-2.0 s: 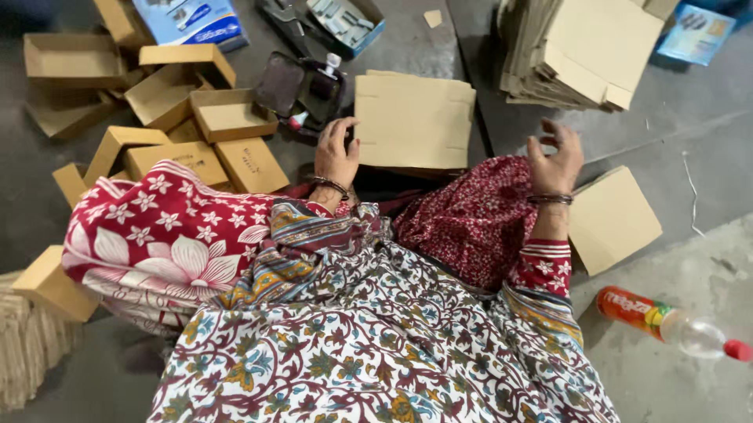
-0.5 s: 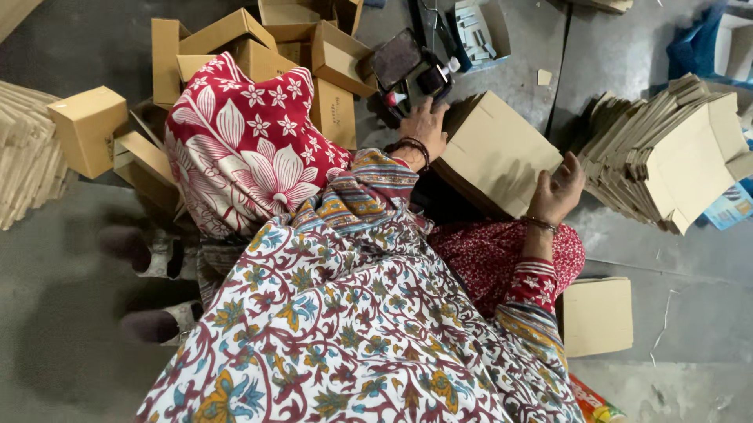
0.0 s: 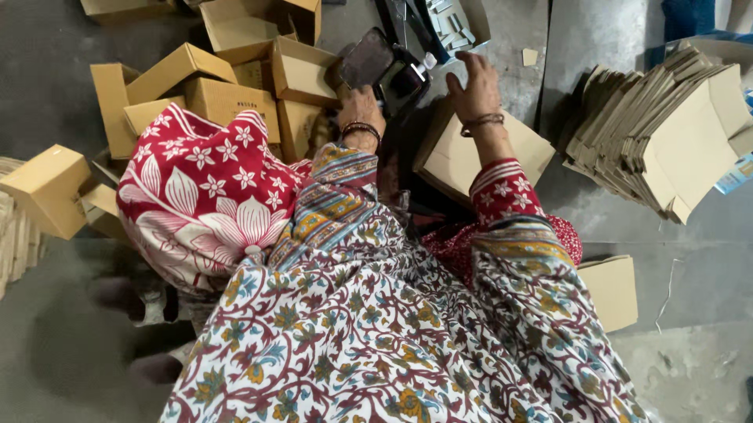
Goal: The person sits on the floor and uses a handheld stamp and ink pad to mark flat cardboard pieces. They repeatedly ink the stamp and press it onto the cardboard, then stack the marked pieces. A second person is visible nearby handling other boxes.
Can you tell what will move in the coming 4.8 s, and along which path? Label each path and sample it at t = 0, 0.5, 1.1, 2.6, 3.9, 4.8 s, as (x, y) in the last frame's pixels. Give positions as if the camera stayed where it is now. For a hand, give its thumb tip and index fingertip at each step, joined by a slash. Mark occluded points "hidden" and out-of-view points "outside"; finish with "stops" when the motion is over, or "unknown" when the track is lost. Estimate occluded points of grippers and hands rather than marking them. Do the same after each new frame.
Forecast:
red-knobbed rubber stamp: (359, 99) (345, 90) (363, 85) (399, 89) (478, 150) (442, 133)
dark stamp with white handle: (414, 75) (419, 70) (401, 83) (507, 162) (524, 180) (528, 174)
left hand: (381, 101)/(369, 80) (377, 97)/(365, 94) (374, 72)/(363, 71) (403, 90)/(398, 70) (463, 142)/(471, 127) (435, 126)/(425, 117)
right hand: (444, 68)/(454, 41) (417, 49)/(415, 38) (399, 83)/(399, 65) (501, 163)/(518, 149) (525, 181)/(538, 172) (529, 175)/(544, 166)

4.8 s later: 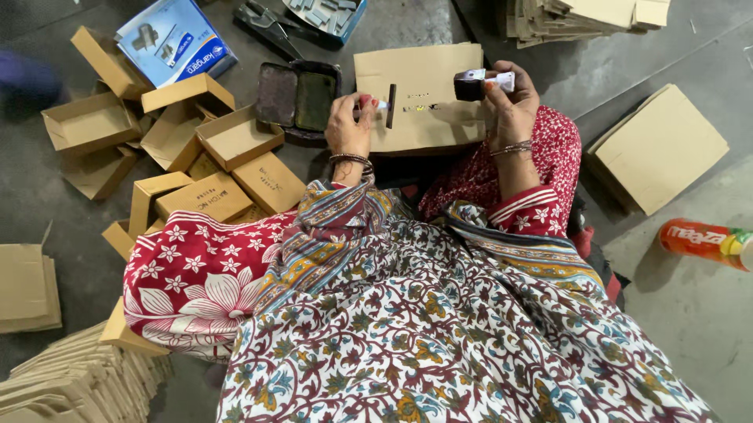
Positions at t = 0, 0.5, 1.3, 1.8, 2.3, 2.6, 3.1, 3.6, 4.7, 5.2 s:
red-knobbed rubber stamp: (378, 105) (230, 174) (385, 85) (429, 97) (378, 111) (383, 106) (240, 158) (343, 105) (419, 82) (379, 105)
dark stamp with white handle: (482, 83) (319, 118) (431, 94) (484, 80) (465, 87) (481, 80) (332, 113) (430, 98) (486, 79) (471, 85)
flat cardboard piece: (420, 98) (253, 158) (257, 169) (257, 169) (257, 169) (257, 169) hidden hidden hidden hidden
flat cardboard piece: hidden (420, 96) (420, 96) (420, 96) (420, 96) (426, 93) (273, 136) (252, 169) stops
left hand: (376, 100)/(364, 98) (232, 164)/(218, 169) (391, 90)/(381, 72) (424, 95)/(429, 77) (374, 101)/(365, 97) (381, 96)/(372, 93) (246, 149)/(225, 152) (349, 107)/(333, 96) (417, 87)/(413, 69) (380, 90)/(371, 89)
right hand: (489, 82)/(501, 63) (331, 118)/(330, 96) (434, 103)/(432, 80) (487, 81)/(500, 61) (469, 84)/(478, 65) (487, 78)/(500, 59) (342, 112)/(344, 89) (433, 104)/(428, 83) (490, 76)/(502, 57) (475, 77)/(483, 56)

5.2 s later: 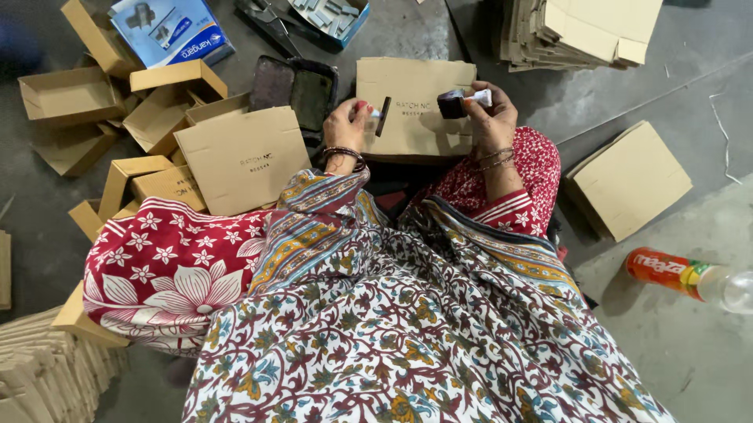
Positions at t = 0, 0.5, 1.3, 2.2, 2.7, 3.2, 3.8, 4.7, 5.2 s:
red-knobbed rubber stamp: (373, 112) (308, 118) (370, 108) (370, 102) (372, 106) (177, 156) (386, 117) (425, 111) (379, 81)
dark stamp with white handle: (462, 102) (405, 96) (419, 99) (455, 105) (470, 99) (288, 136) (463, 91) (501, 75) (466, 107)
flat cardboard piece: (415, 107) (342, 105) (247, 160) (247, 160) (247, 160) hidden hidden hidden hidden
flat cardboard piece: hidden (411, 100) (411, 100) (411, 100) (402, 103) (209, 159) (252, 162) stops
left hand: (375, 97)/(366, 95) (300, 113)/(288, 111) (375, 112)/(365, 93) (369, 90)/(363, 84) (362, 100)/(354, 90) (182, 153)/(164, 153) (387, 100)/(379, 98) (420, 111)/(426, 93) (385, 81)/(375, 68)
right hand: (467, 95)/(476, 76) (408, 97)/(416, 77) (423, 105)/(420, 85) (461, 98)/(471, 81) (472, 95)/(485, 79) (299, 137)/(296, 115) (462, 90)/(473, 71) (497, 78)/(512, 60) (471, 98)/(482, 82)

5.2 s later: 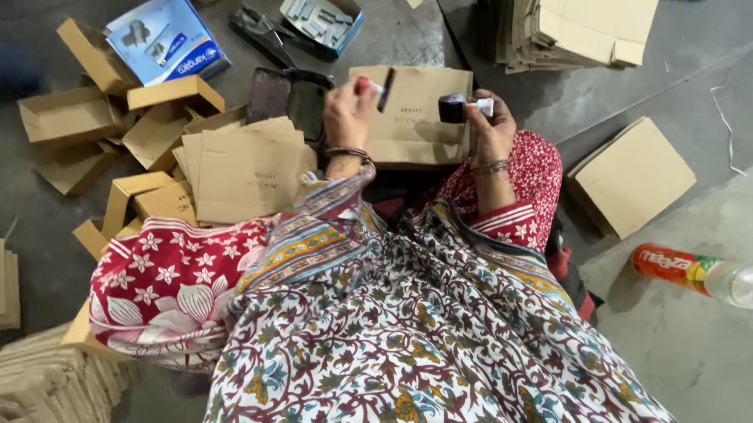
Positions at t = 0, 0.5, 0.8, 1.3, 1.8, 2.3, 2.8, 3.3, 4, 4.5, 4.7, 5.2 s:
red-knobbed rubber stamp: (375, 88) (370, 120) (259, 160) (277, 149) (302, 150) (305, 151) (309, 150) (315, 116) (330, 82) (326, 108) (341, 106) (417, 111)
dark stamp with white handle: (464, 109) (468, 102) (378, 112) (351, 57) (332, 57) (347, 44) (347, 75) (341, 52) (491, 111) (416, 113) (413, 113) (491, 93)
flat cardboard piece: (412, 114) (411, 106) (291, 129) (260, 163) stops
left hand: (381, 87)/(371, 75) (365, 106)/(358, 103) (258, 151)/(247, 153) (279, 149)/(261, 145) (309, 152)/(294, 145) (310, 152)/(296, 146) (316, 154)/(302, 145) (321, 113)/(307, 101) (335, 71)/(324, 56) (332, 112)/(318, 92) (348, 113)/(336, 91) (413, 104)/(422, 88)
right hand: (469, 100)/(480, 83) (474, 96)/(484, 80) (384, 110)/(386, 92) (339, 60)/(335, 38) (316, 56)/(319, 36) (340, 33)/(338, 23) (342, 76)/(337, 56) (334, 52)/(337, 37) (495, 113)/(504, 97) (420, 119)/(414, 100) (415, 122)/(412, 103) (491, 95)/(503, 78)

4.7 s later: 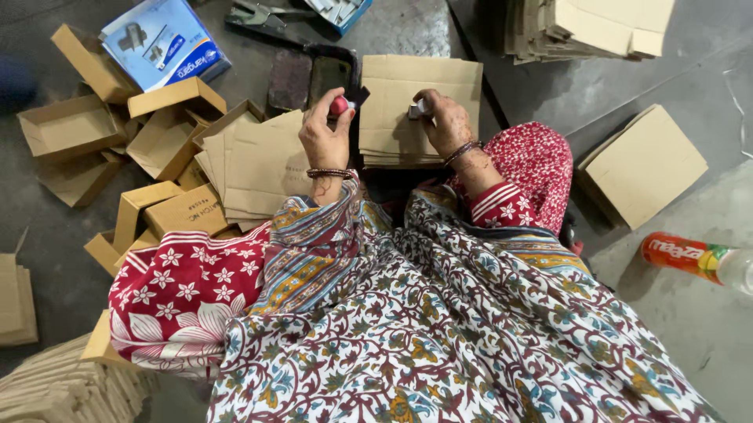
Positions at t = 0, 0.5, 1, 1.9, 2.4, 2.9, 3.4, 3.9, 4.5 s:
red-knobbed rubber stamp: (346, 105) (424, 106) (362, 92) (338, 125) (300, 137) (385, 99) (428, 104) (371, 109) (361, 113)
dark stamp with white handle: (419, 108) (499, 86) (461, 96) (451, 90) (424, 105) (432, 102) (487, 84) (456, 96) (487, 83)
flat cardboard piece: (420, 106) (420, 106) (420, 106) (380, 103) (254, 168) stops
flat cardboard piece: hidden hidden hidden hidden (419, 109) (419, 109) (419, 109) (419, 109) (405, 103)
left hand: (353, 112)/(340, 90) (419, 100)/(428, 83) (358, 88)/(352, 77) (327, 126)/(319, 121) (300, 139)/(285, 129) (389, 109)/(381, 87) (423, 102)/(429, 84) (366, 98)/(360, 94) (352, 107)/(345, 100)
right hand: (421, 117)/(417, 98) (499, 88)/(511, 69) (467, 93)/(476, 79) (455, 92)/(466, 76) (419, 111)/(419, 91) (438, 107)/(439, 88) (491, 85)/(502, 69) (458, 93)/(468, 76) (495, 82)/(501, 68)

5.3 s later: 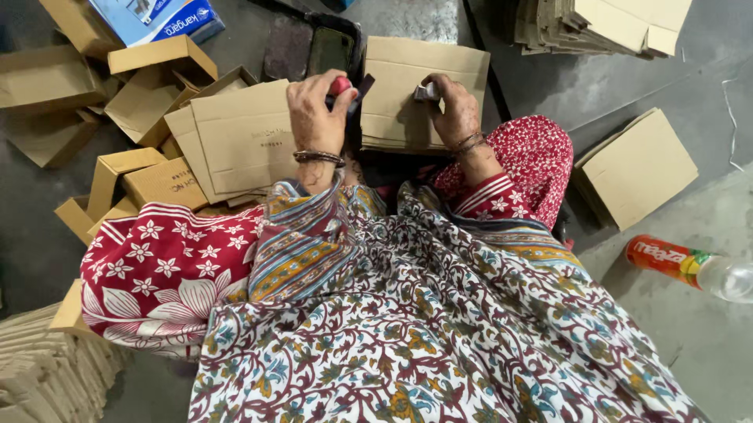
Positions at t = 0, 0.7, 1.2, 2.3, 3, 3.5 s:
red-knobbed rubber stamp: (349, 88) (433, 88) (378, 92) (242, 120) (409, 76) (431, 86)
dark stamp with white handle: (427, 92) (491, 76) (466, 82) (398, 84) (472, 72) (493, 71)
flat cardboard piece: (422, 93) (422, 93) (422, 93) (236, 145) (251, 150) (251, 150)
left hand: (355, 96)/(344, 79) (433, 83)/(441, 68) (372, 78)/(369, 72) (244, 116)/(230, 115) (413, 85)/(409, 60) (429, 77)/(430, 63)
right hand: (428, 103)/(425, 81) (496, 77)/(509, 61) (469, 78)/(479, 60) (396, 90)/(400, 69) (468, 77)/(478, 61) (496, 66)/(509, 51)

